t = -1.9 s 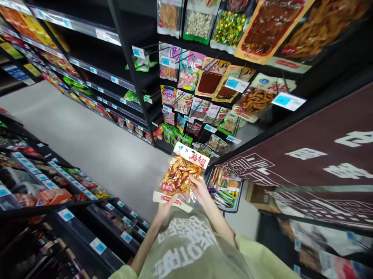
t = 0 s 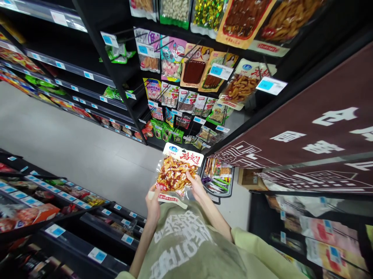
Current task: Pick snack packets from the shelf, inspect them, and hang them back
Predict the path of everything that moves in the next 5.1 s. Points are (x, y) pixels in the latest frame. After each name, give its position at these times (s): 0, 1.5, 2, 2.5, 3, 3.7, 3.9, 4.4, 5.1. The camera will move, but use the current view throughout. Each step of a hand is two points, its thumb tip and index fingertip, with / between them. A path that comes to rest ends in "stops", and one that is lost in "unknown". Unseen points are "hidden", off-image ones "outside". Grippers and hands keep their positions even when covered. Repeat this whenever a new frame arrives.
clear chicken wing snack packet: (177, 174) (179, 174) (182, 173) (176, 176) (167, 176) (182, 179) (181, 179) (179, 185) (178, 186)
left hand: (160, 186)/(158, 184) (162, 186)/(160, 184) (166, 190)/(161, 177) (172, 196)/(179, 184) (162, 189)/(162, 186) (167, 191)/(165, 186) (159, 188)/(159, 183) (168, 195)/(166, 190) (175, 198)/(170, 189)
right hand: (187, 172)/(182, 172) (186, 175)/(185, 171) (188, 174)/(188, 170) (189, 170)/(186, 166) (189, 191)/(186, 202) (194, 170)/(192, 172) (193, 171)/(191, 173) (190, 175)/(189, 177) (188, 184)/(187, 175)

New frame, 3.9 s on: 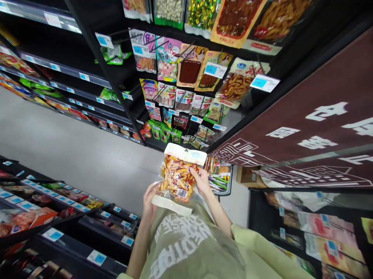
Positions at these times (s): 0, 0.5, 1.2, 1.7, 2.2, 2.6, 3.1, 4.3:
clear chicken wing snack packet: (179, 177) (177, 183) (176, 185) (176, 184) (175, 187) (173, 187) (173, 188) (168, 189)
left hand: (157, 188)/(158, 183) (166, 194)/(164, 189) (173, 197)/(169, 188) (173, 195)/(169, 189) (170, 192)/(169, 190) (170, 191)/(169, 189) (171, 196)/(169, 192) (165, 198)/(164, 195)
right hand: (191, 169)/(189, 172) (187, 173)/(187, 176) (186, 182)/(185, 174) (186, 181)/(185, 173) (183, 181)/(183, 174) (182, 186)/(181, 172) (182, 194)/(180, 173) (176, 191)/(175, 181)

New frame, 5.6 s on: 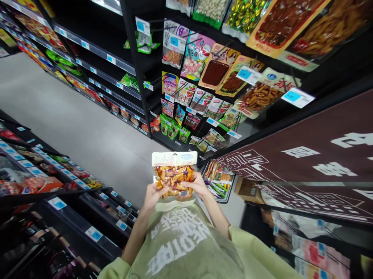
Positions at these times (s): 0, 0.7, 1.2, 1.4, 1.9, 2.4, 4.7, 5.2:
right hand: (181, 185)/(182, 177) (182, 187)/(182, 178) (182, 187)/(182, 179) (182, 186)/(182, 178) (184, 184)/(185, 179) (185, 184)/(185, 178) (175, 192)/(178, 194) (200, 167)/(203, 164)

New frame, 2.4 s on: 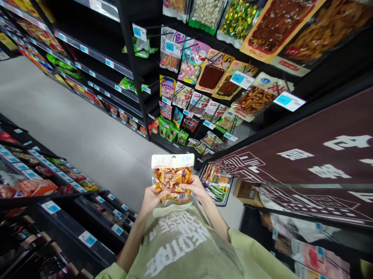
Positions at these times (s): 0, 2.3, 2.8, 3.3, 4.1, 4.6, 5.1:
clear chicken wing snack packet: (173, 183) (167, 183) (173, 184) (181, 180) (205, 167) (227, 138) (242, 116)
right hand: (180, 187)/(180, 181) (170, 195)/(172, 196) (195, 169)/(198, 166) (201, 169)/(198, 167) (234, 152)/(228, 149) (259, 125)/(252, 125) (274, 108)/(267, 109)

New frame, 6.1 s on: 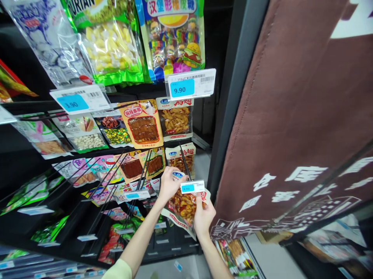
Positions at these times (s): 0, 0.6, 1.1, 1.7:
clear chicken wing snack packet: (185, 205) (184, 191) (181, 166) (182, 165)
left hand: (185, 176)/(181, 172) (181, 166)/(178, 167) (176, 153)/(175, 154) (172, 248)/(175, 237)
right hand: (199, 194)/(197, 193) (199, 207)/(200, 198) (193, 240)/(189, 243) (188, 250)/(186, 251)

